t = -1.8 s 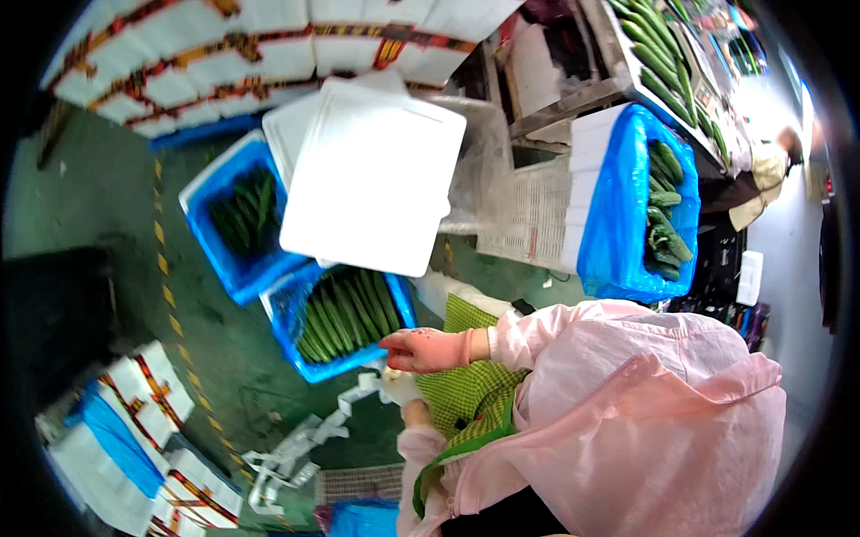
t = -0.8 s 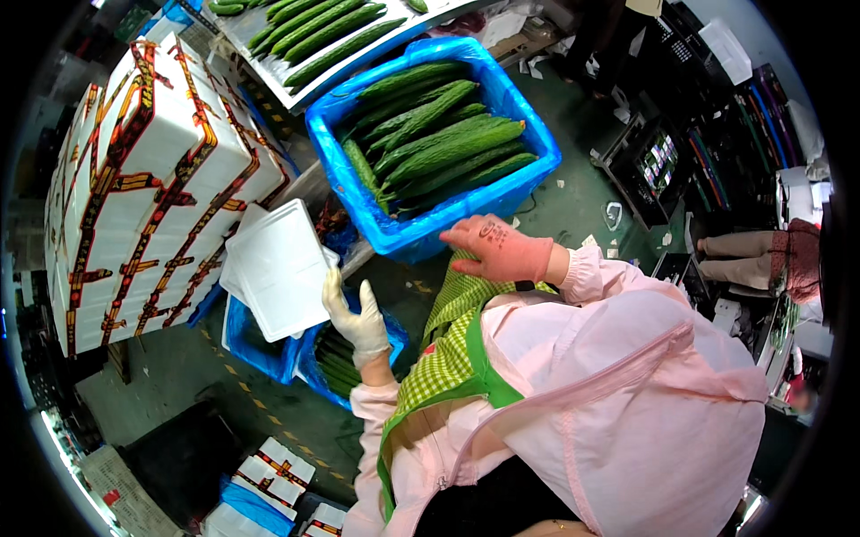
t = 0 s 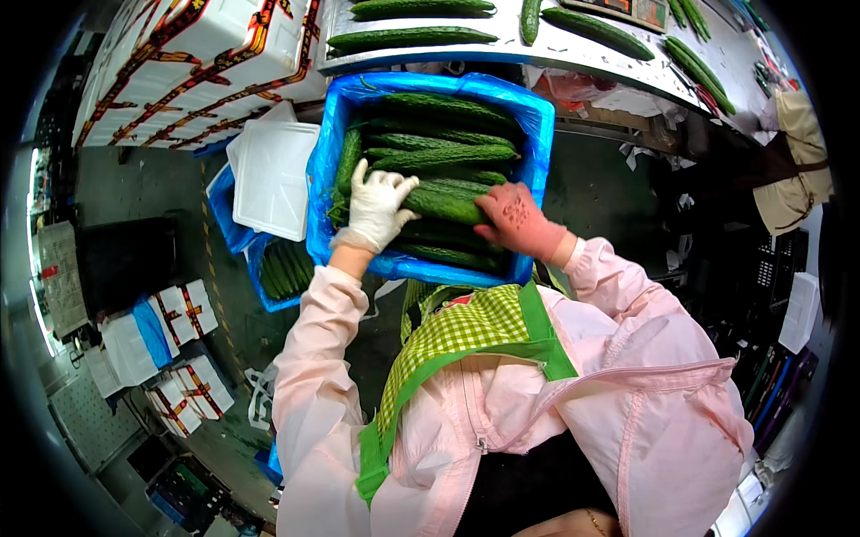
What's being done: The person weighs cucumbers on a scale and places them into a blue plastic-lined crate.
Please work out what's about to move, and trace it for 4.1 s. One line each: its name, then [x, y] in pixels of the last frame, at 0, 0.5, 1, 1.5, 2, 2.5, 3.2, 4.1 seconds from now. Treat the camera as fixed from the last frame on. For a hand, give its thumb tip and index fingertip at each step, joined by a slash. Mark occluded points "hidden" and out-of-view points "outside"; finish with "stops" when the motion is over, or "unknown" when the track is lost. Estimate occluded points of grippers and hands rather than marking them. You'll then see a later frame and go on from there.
pair of green cucumbers: [441, 201] [440, 187] [440, 187] [422, 197] [421, 200] [426, 161] [444, 136] hidden
pair of long cucumbers: hidden [433, 236] [433, 236] [433, 236] [433, 236] [433, 236] [427, 223] [430, 143]
yellow-tipped green cucumber: [443, 156] [445, 136] [438, 134] [438, 134] [438, 134] [438, 134] hidden hidden
left hand: [413, 215]/[416, 180] [418, 150]/[413, 118] [391, 213]/[348, 170] [375, 220]/[349, 181] [375, 208]/[357, 181] [367, 161]/[350, 135] [385, 255]/[368, 197] [376, 165]/[364, 116]
right hand: [484, 228]/[479, 199] [481, 147]/[483, 127] [482, 263]/[480, 193] [484, 253]/[478, 192] [487, 255]/[475, 191] [495, 200]/[485, 148] [482, 270]/[482, 225] [504, 164]/[501, 125]

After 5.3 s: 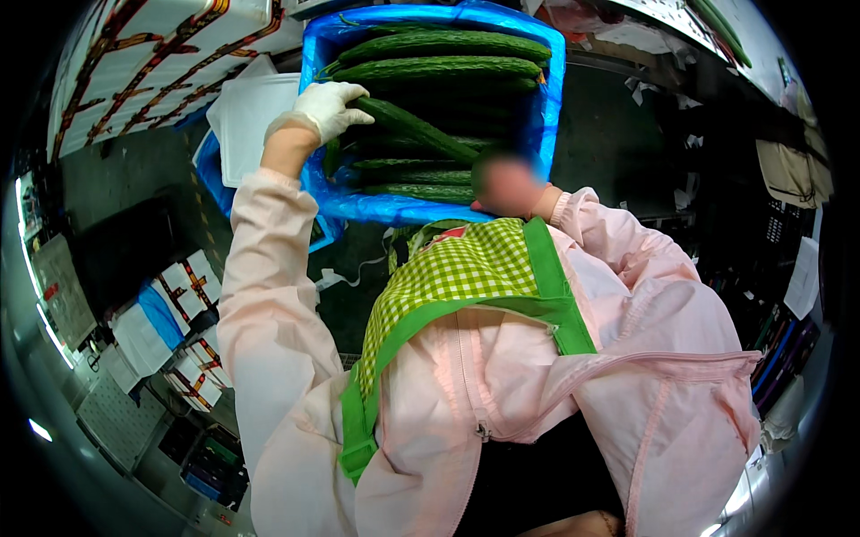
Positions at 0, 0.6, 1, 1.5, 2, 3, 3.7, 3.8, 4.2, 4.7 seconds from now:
bumpy green cucumber: hidden hidden [422, 152] [370, 136] [441, 175] [460, 185] [334, 197] [320, 203] [287, 217] [291, 214]
short green cucumber: hidden hidden hidden hidden hidden [461, 206] [341, 217] [329, 222] [300, 234] [302, 233]
slender green cucumber: hidden hidden hidden hidden hidden hidden [416, 171] [416, 171] [421, 173] [434, 150]
left hand: [368, 118]/[360, 98] [371, 177]/[373, 148] [379, 168]/[371, 142] [328, 182]/[315, 155] [411, 202]/[410, 179] [432, 219]/[412, 181] [291, 254]/[297, 213] [283, 263]/[286, 221] [263, 285]/[258, 243] [262, 281]/[260, 235]
right hand: [477, 206]/[495, 191] [479, 208]/[500, 192] [482, 194]/[501, 171] [487, 142]/[500, 130] [505, 126]/[506, 118] [567, 157]/[566, 147] [480, 189]/[484, 175] [482, 191]/[489, 176] [474, 189]/[493, 169] [495, 170]/[525, 171]

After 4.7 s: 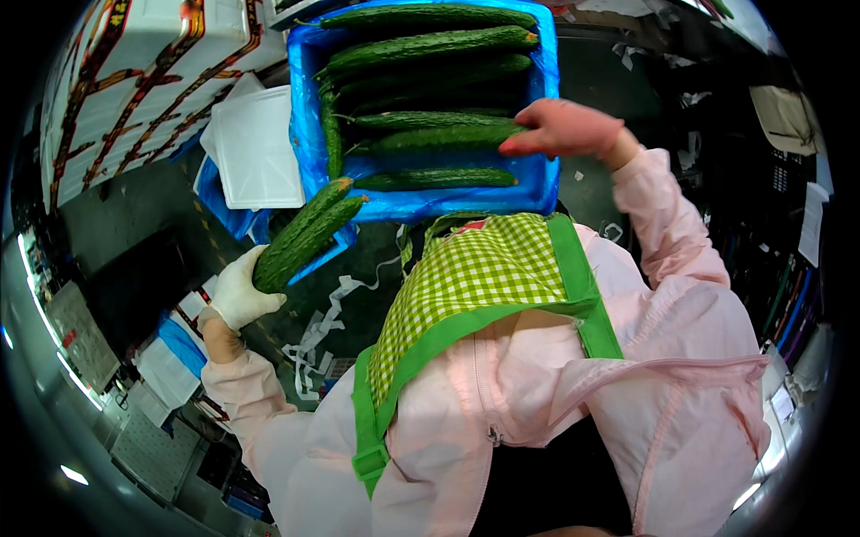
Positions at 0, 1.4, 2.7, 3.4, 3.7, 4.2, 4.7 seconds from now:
bumpy green cucumber: [302, 224] [428, 153] [326, 120] [358, 126] [361, 138] [399, 161] [411, 184]
short green cucumber: [316, 242] [482, 152] [425, 177] [453, 170] stops
left hand: [282, 296]/[274, 250] [391, 178]/[395, 149] [335, 159]/[323, 147] [353, 159]/[340, 148] [354, 168]/[343, 155] [385, 167]/[396, 151] [398, 181]/[408, 173]
right hand: [505, 151]/[534, 149] [492, 181]/[477, 161] [483, 189]/[477, 167] [495, 133]/[506, 103] [496, 145]/[486, 127] [487, 112]/[506, 100] [495, 186]/[492, 157]

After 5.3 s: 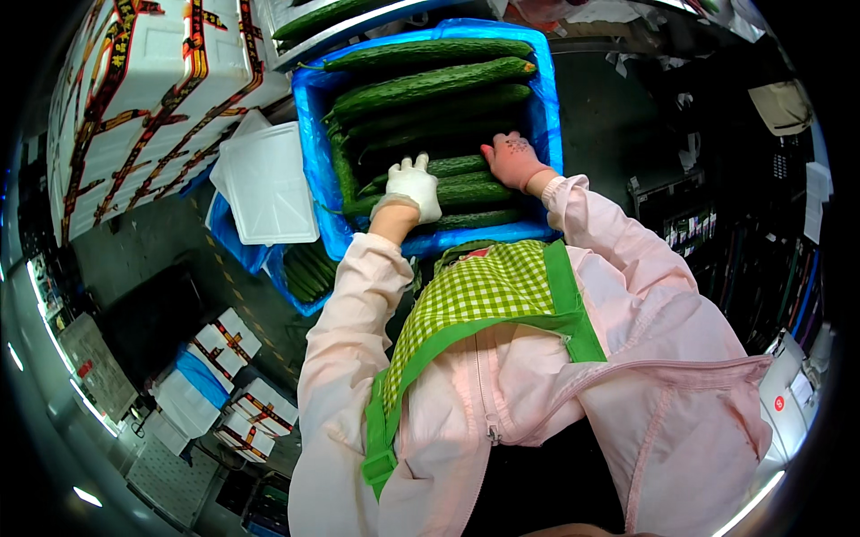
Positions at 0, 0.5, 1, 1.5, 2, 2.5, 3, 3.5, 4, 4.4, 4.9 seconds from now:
bumpy green cucumber: [437, 196] [448, 210] [437, 193] [539, 132] [640, 58] outside outside outside outside outside outside
left hand: [428, 205]/[428, 187] [419, 224]/[418, 205] [407, 215]/[407, 193] [504, 170]/[495, 141] [621, 97]/[596, 55] [561, 5]/outside outside outside outside outside unknown
right hand: [484, 148]/[498, 145] [491, 153]/[501, 151] [478, 149]/[486, 143] [582, 116]/[545, 100] [668, 34]/[643, 24] outside outside unknown

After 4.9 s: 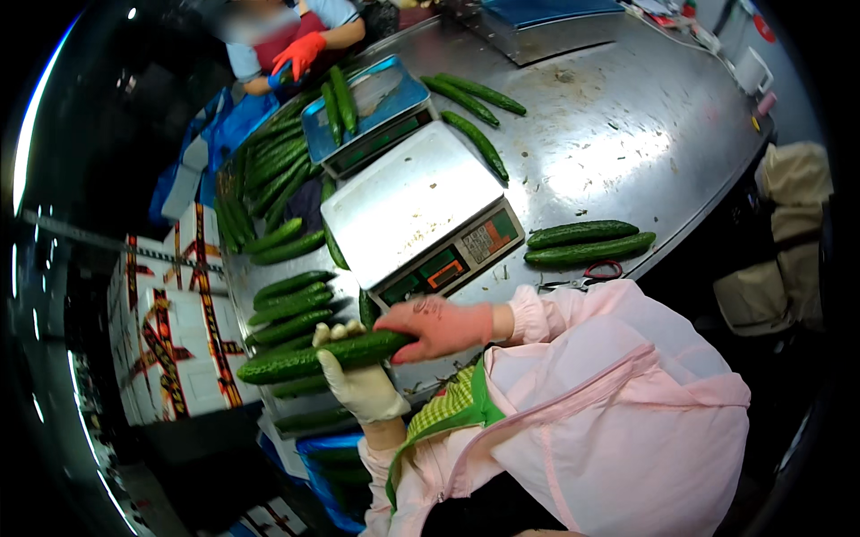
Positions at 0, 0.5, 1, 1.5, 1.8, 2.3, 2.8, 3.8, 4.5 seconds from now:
bumpy green cucumber: [329, 357] [387, 222] [400, 196] [402, 200] [402, 200] [402, 200] [401, 185] [467, 315] [491, 306]
long dark green cucumber: [447, 336] [447, 336] [447, 336] [447, 336] [452, 333] [464, 337] [459, 338] [448, 352] [372, 316]
left hand: [314, 357]/[317, 327] [343, 324]/[340, 309] [372, 338]/[378, 331] [424, 345]/[407, 327] [429, 346]/[416, 320] [444, 355]/[430, 335] [441, 355]/[429, 337] [416, 366]/[402, 347] [374, 331]/[415, 325]
right hand: [400, 361]/[376, 322] [447, 210]/[430, 185] [457, 192]/[441, 162] [496, 204]/[493, 183] [486, 331]/[475, 304] [465, 310]/[457, 289] [431, 193]/[425, 167] [498, 293]/[491, 277] [399, 280]/[384, 283]

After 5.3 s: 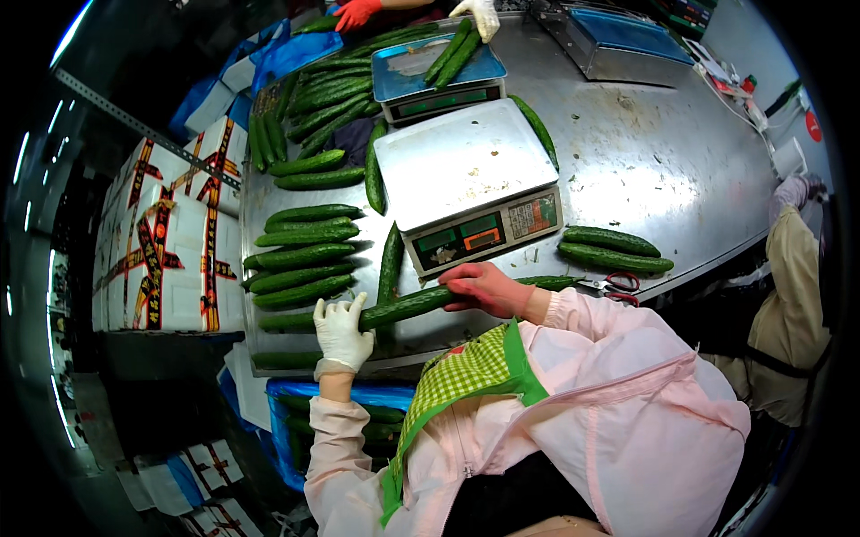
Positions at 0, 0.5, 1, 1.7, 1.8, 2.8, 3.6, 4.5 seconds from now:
long dark green cucumber: [396, 309] [332, 307] [310, 322] [295, 310] stops
left hand: [367, 330]/[366, 298] [324, 319]/[331, 298] [286, 329]/[292, 313] [291, 333]/[273, 303] [292, 335]/[272, 305] [315, 340]/[290, 337] [317, 341]/[293, 337] [328, 332]/[291, 325]
right hand: [450, 283]/[441, 284] [433, 294]/[423, 292] [446, 309]/[441, 312] [445, 311]/[440, 312] [445, 311]/[440, 313] [443, 316]/[439, 315] [445, 318]/[440, 317] [414, 310]/[409, 298]

